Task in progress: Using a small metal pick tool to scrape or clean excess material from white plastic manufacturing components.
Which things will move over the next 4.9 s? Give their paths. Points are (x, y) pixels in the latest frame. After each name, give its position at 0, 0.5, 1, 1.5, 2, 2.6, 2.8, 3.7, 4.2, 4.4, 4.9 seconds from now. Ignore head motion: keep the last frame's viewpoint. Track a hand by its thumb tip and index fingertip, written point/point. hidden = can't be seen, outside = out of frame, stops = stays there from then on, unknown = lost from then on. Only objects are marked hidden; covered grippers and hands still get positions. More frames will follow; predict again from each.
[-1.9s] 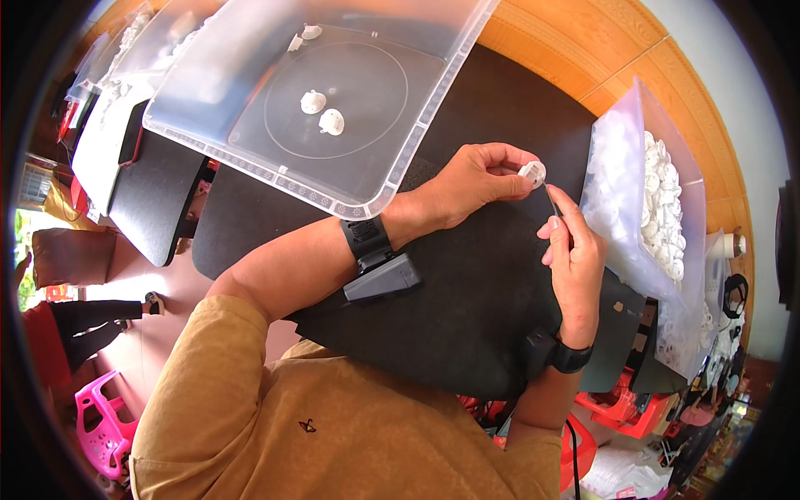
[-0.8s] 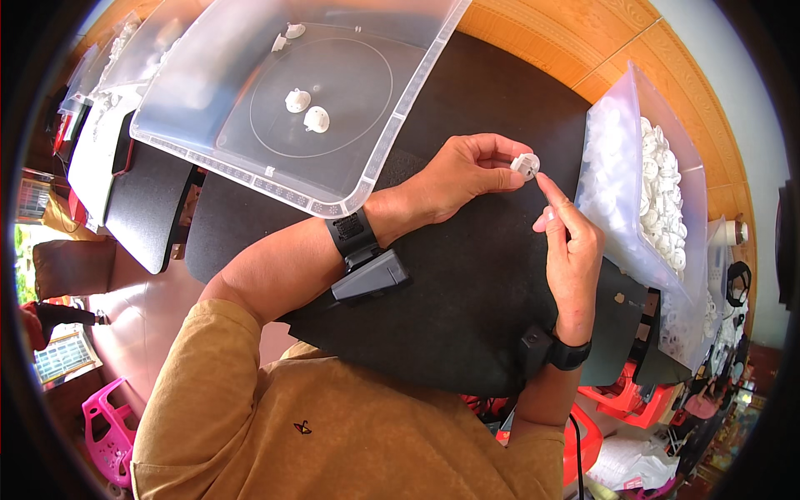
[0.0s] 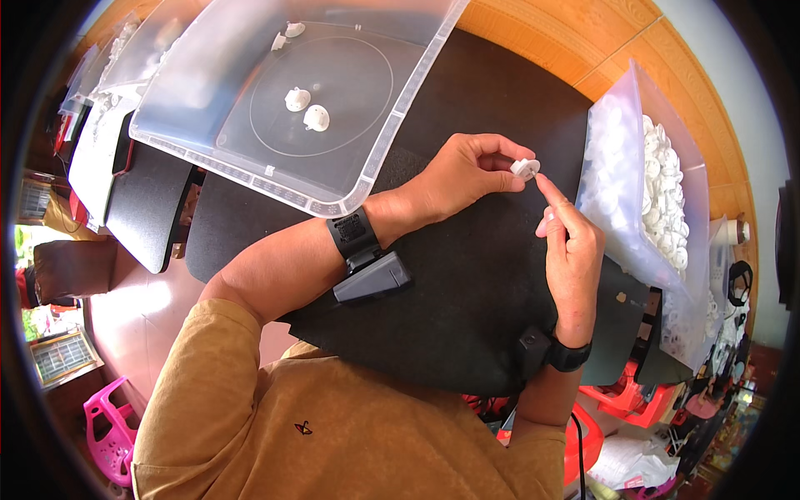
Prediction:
round white plastic component: (525, 169) (520, 175) (522, 168) (521, 172) (520, 176) (531, 166) (538, 189) (537, 173) (529, 157) stops
small metal pick tool: (548, 201) (540, 202) (542, 194) (542, 195) (540, 203) (571, 189) (569, 173) (567, 181) (543, 182) stops
right hand: (556, 215)/(544, 177) (549, 218)/(535, 188) (552, 215)/(540, 179) (550, 213)/(539, 180) (549, 215)/(538, 184) (556, 204)/(564, 171) (544, 195)/(550, 179) (570, 204)/(563, 177) (553, 208)/(545, 176) stops

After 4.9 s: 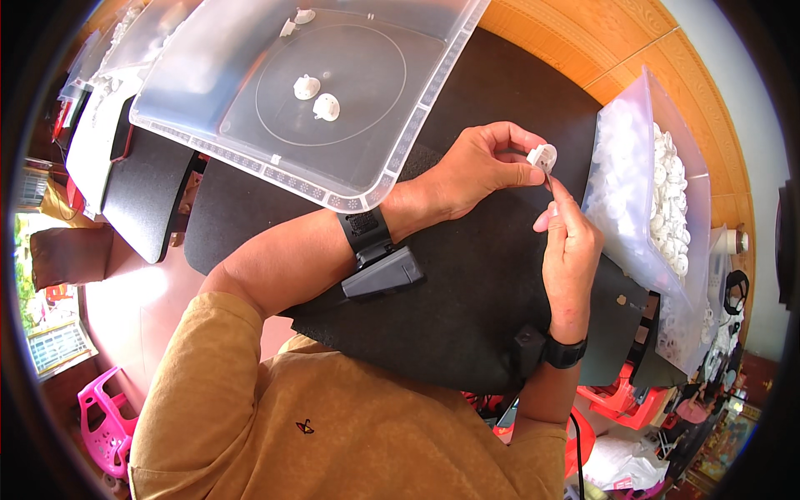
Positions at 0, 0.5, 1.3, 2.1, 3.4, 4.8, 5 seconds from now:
round white plastic component: (542, 157) (542, 156) (543, 160) (542, 157) (550, 196) (540, 172) (539, 173)
small metal pick tool: (549, 182) (555, 182) (549, 190) (553, 184) (580, 186) (545, 196) (544, 196)
left hand: (540, 173)/(542, 149) (540, 173)/(542, 148) (539, 175)/(543, 151) (538, 174)/(543, 149) (541, 198)/(550, 176) (531, 182)/(542, 165) (532, 185)/(542, 165)
right hand: (558, 211)/(551, 178) (563, 208)/(557, 177) (555, 210)/(547, 177) (559, 211)/(553, 181) (560, 205)/(567, 184) (557, 226)/(549, 184) (555, 225)/(548, 184)

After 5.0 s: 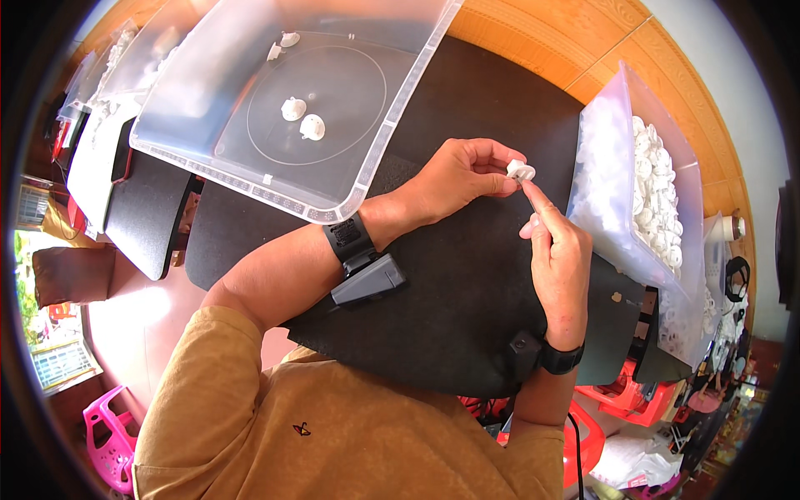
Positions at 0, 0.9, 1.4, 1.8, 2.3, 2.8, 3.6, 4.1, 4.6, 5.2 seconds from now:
round white plastic component: (520, 171) (522, 166) (522, 166) (521, 170) (520, 176) (526, 164) (528, 167) (519, 171) outside (327, 33)
small metal pick tool: (526, 194) (526, 188) (525, 188) (525, 189) (527, 201) (548, 193) (535, 195) (533, 204) (688, 222) (699, 224)
right hand: (540, 221)/(529, 181) (540, 217)/(530, 177) (540, 217)/(529, 177) (538, 218)/(528, 176) (539, 223)/(525, 185) (552, 211)/(545, 173) (544, 217)/(534, 176) (536, 221)/(530, 190) (688, 225)/(695, 216) (666, 227)/(673, 219)

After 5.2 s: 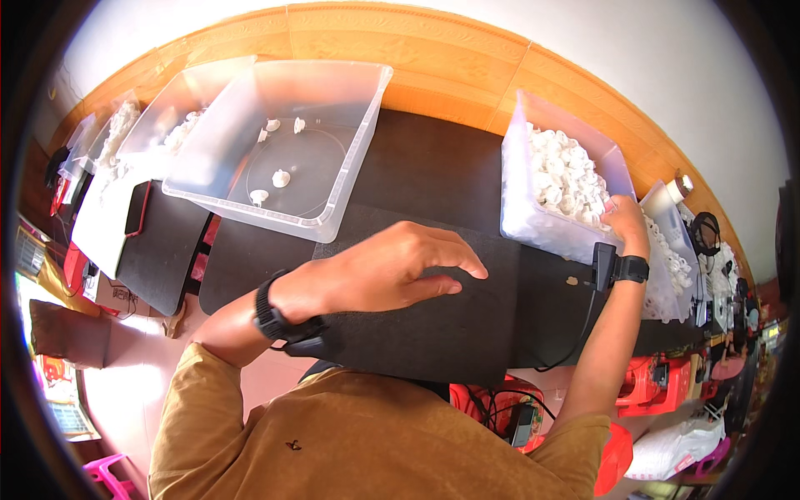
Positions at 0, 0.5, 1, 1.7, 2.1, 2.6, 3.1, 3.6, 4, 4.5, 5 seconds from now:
small metal pick tool: (633, 199) (644, 200) (654, 196) (648, 176) (627, 177) (628, 184) (622, 182) (621, 178) hidden hidden hidden
bluish translucent bin of white parts: (566, 181) (568, 185) (569, 186) (555, 139) (533, 135) (532, 137) (525, 135) stops
large clear plastic bin: (281, 150) (281, 150) (281, 150) (281, 150) (281, 150) (281, 150) (328, 140) (321, 141) stops
black work mat: (412, 312) (412, 312) (412, 312) (412, 312) (412, 312) (412, 312) (412, 312) (433, 300) (447, 296) (462, 287) (450, 304)
left hand: (454, 287)/(480, 271) (542, 186)/(522, 155) (533, 185)/(539, 159) (491, 156)/(493, 96) (457, 159)/(456, 105) (308, 187)/(340, 141) (316, 210)/(317, 201) (425, 333)/(454, 301) (451, 338)/(475, 312) (472, 310)/(494, 285) (466, 307)/(488, 286)
right hand: (604, 216)/(610, 208) (633, 215)/(647, 210) (628, 215)/(638, 205) (621, 181)/(629, 192) (600, 176)/(608, 191) (602, 183)/(609, 197) (596, 181)/(604, 194) (594, 180)/(602, 189) (588, 183)/(594, 185) stops

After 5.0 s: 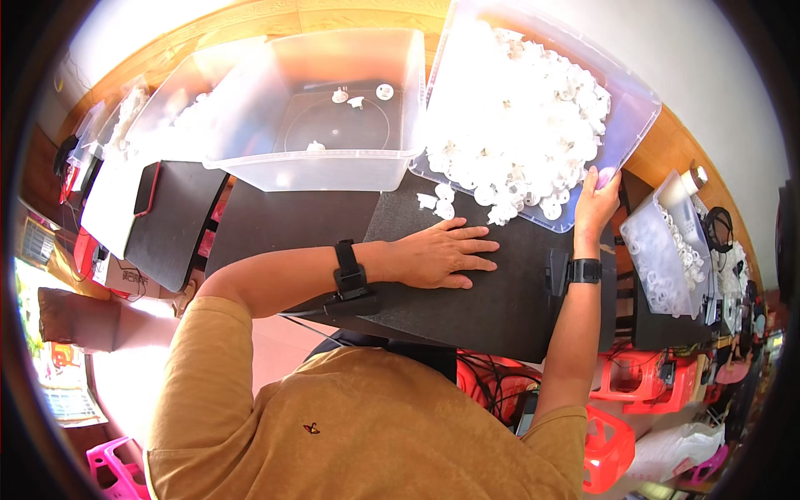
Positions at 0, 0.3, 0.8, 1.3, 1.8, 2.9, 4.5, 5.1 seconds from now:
bluish translucent bin of white parts: (531, 112) (533, 120) (532, 120) (512, 160) (482, 182) hidden (510, 199) (510, 199)
round white plastic component: hidden hidden (344, 206) (344, 206) (344, 206) (328, 208) (336, 203) (374, 206)
left hand: (469, 286)/(492, 265) (468, 286)/(492, 268) (464, 263)/(482, 263) (444, 221)/(464, 231) (287, 201)/(303, 192) (311, 193)/(326, 190) (361, 245)/(358, 197) (340, 227)/(362, 191)

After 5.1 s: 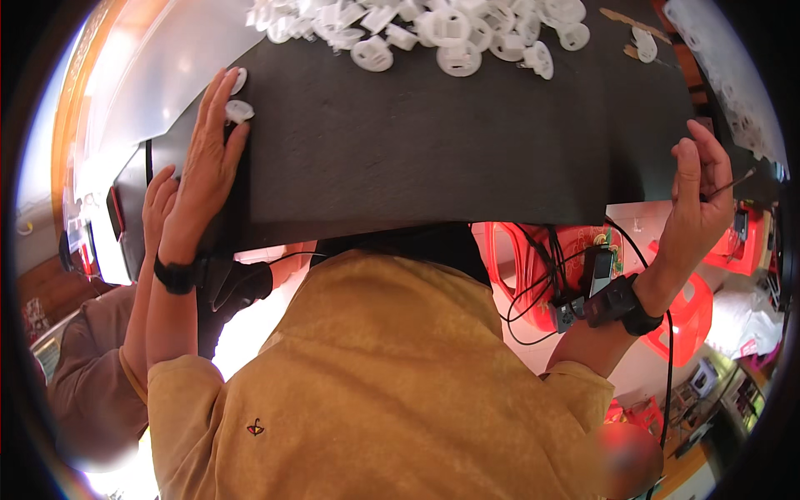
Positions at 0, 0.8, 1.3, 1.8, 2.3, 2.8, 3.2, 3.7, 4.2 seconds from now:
small metal pick tool: (730, 185) (675, 265) (576, 239) (572, 220) (560, 233) (533, 199) (538, 186) (545, 170) (541, 170)
left hand: (244, 125)/(238, 72) (195, 158)/(179, 123) (212, 106)/(197, 75) (208, 117)/(185, 83) (226, 185)/(207, 146) (234, 184)/(216, 149) (234, 174)/(213, 140) (244, 168)/(226, 138) (246, 170)/(229, 142)
right hand: (685, 140)/(690, 122) (640, 223)/(645, 212) (583, 254)/(583, 247) (552, 219)/(554, 203) (553, 235)/(555, 222) (510, 215)/(509, 204) (528, 186)/(525, 178) stops

